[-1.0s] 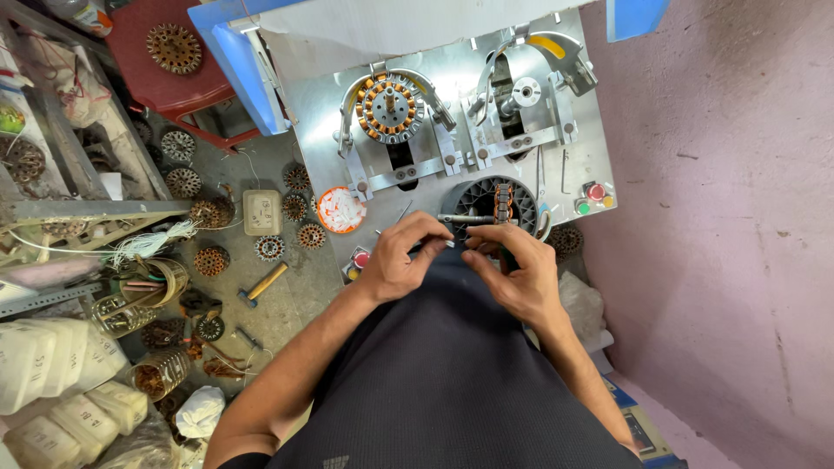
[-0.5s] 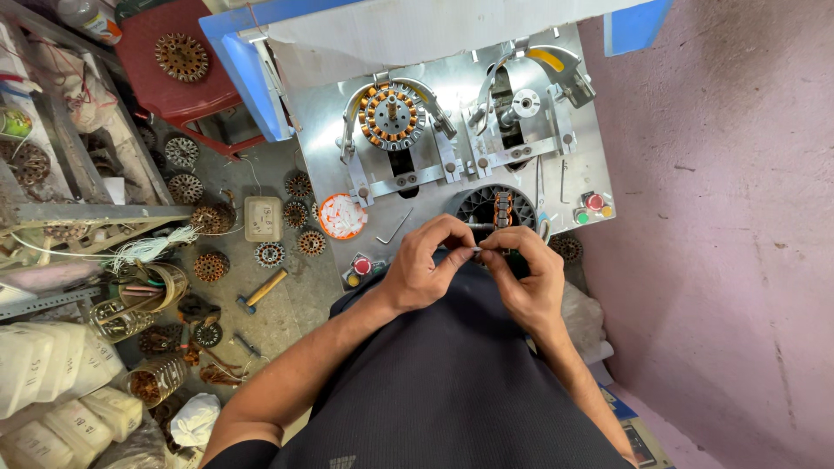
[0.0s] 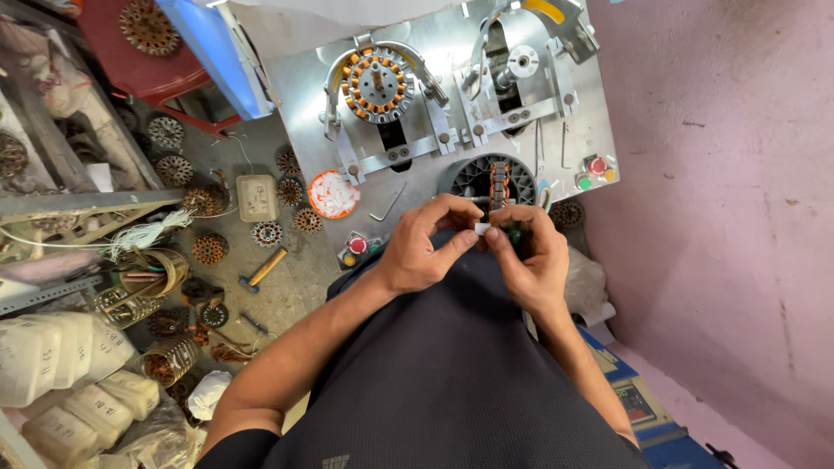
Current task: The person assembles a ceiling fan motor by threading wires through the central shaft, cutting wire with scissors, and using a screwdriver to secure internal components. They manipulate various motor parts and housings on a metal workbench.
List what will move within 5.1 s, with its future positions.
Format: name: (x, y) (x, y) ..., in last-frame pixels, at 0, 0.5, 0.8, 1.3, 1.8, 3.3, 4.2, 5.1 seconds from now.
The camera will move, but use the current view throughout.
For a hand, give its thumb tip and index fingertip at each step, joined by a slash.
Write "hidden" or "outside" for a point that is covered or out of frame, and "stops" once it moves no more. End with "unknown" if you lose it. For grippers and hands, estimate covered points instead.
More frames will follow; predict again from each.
copper-wound stator with shaft: (499, 186) (499, 186) (499, 192) (500, 198) (499, 200) (500, 207) (499, 210) (506, 207)
small white insulation piece: (481, 228) (490, 237) (510, 208) (509, 203) (508, 203) hidden hidden hidden
green-handled screwdriver: (515, 236) (518, 251) (537, 235) (538, 230) (523, 224) (537, 193) (586, 217) (546, 242)
left hand: (475, 233)/(477, 222) (482, 232)/(483, 225) (485, 210)/(498, 171) (493, 214)/(509, 189) (495, 205)/(512, 189) (491, 224)/(507, 194) (507, 255)/(517, 161) (500, 206)/(519, 181)
right hand: (489, 229)/(495, 221) (493, 237)/(500, 229) (513, 214)/(523, 207) (513, 209)/(520, 204) (507, 210)/(512, 202) (510, 217)/(519, 205) (602, 210)/(620, 200) (529, 224)/(563, 256)

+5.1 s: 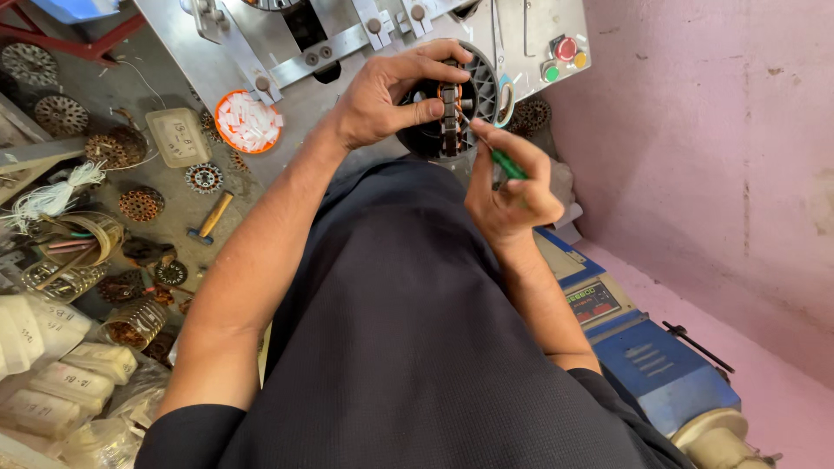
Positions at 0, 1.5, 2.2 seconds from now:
copper-wound stator with shaft: (450, 117) (463, 118) (453, 95)
green-handled screwdriver: (500, 158) (543, 60) (616, 84)
left hand: (443, 117)/(463, 79) (458, 117)/(473, 87) (305, 123)/(293, 113)
right hand: (479, 137)/(520, 174) (512, 83)/(559, 47) (582, 74)/(645, 64)

